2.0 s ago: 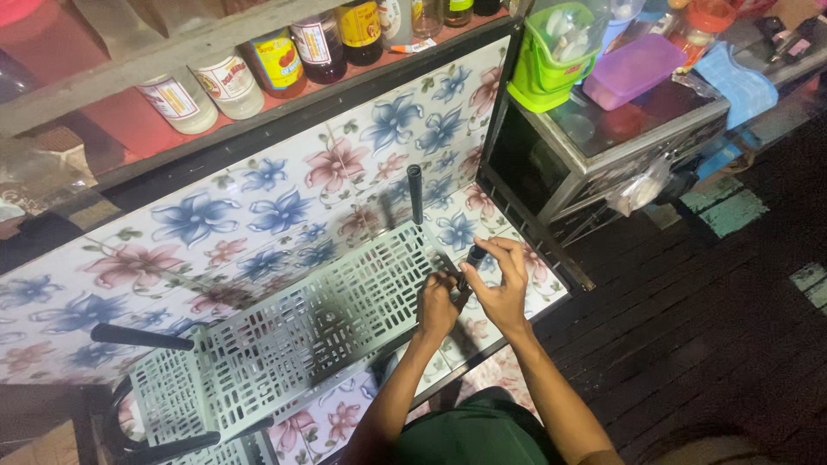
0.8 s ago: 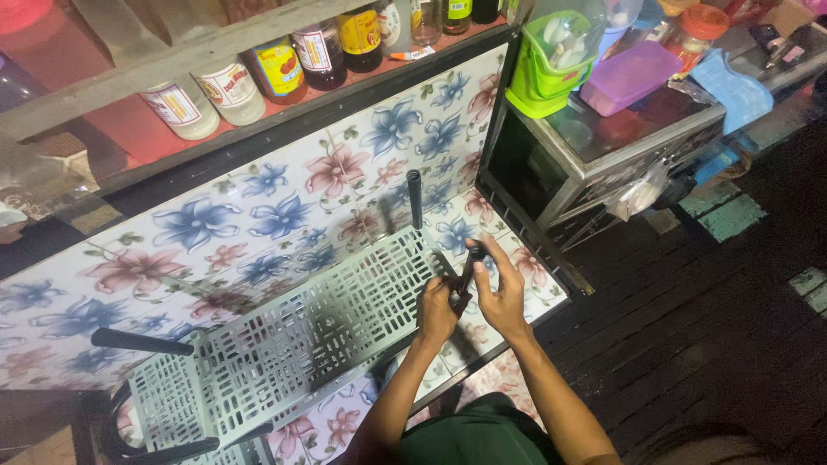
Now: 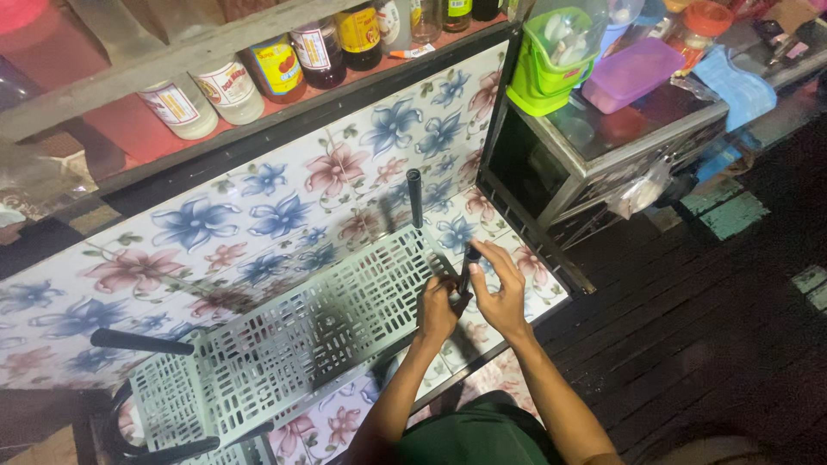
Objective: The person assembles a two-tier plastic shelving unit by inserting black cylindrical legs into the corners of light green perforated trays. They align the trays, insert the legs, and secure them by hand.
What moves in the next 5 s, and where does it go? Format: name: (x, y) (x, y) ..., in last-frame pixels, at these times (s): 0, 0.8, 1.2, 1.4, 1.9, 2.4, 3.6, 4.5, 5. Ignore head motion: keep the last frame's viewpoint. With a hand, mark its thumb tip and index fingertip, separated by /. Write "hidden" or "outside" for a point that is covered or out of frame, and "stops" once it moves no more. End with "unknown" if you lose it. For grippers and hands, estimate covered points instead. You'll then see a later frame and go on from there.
black cylindrical leg: (467, 274) (467, 272) (465, 274) (465, 275) (463, 275) (466, 272) (476, 270) outside outside
left hand: (466, 295)/(459, 286) (466, 296)/(460, 285) (465, 295)/(457, 289) (465, 295)/(457, 286) (463, 296)/(457, 291) (464, 298)/(460, 283) (464, 295)/(460, 281) outside outside
right hand: (472, 265)/(474, 241) (476, 265)/(476, 240) (459, 272)/(471, 245) (463, 269)/(472, 245) (459, 274)/(470, 246) (473, 264)/(475, 240) (499, 254)/(495, 231) outside outside

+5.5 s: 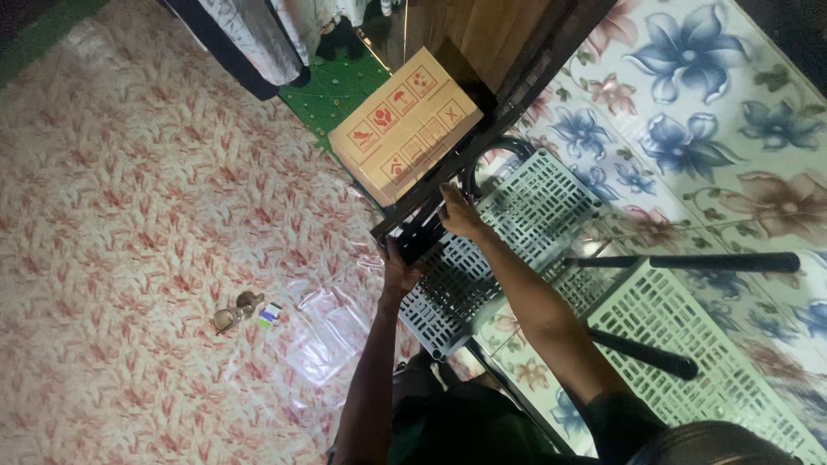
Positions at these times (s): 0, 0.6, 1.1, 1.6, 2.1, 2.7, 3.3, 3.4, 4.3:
black cylindrical leg: (640, 351) (640, 351) (640, 351) (640, 351) (640, 351) (615, 344) (628, 353) (631, 353) (633, 361)
left hand: (432, 256)/(389, 220) (438, 250)/(395, 219) (475, 290)/(466, 253) (607, 412)/(646, 389) (607, 402)/(631, 381) (593, 359)/(600, 323) (587, 345)/(593, 324) stops
right hand: (433, 207)/(438, 176) (433, 213)/(435, 188) (468, 255)/(474, 225) (654, 428)/(682, 413) (609, 391)/(644, 369) (656, 362)/(622, 321) (650, 362)/(673, 347) (659, 364)/(679, 347) (669, 382)/(698, 351)

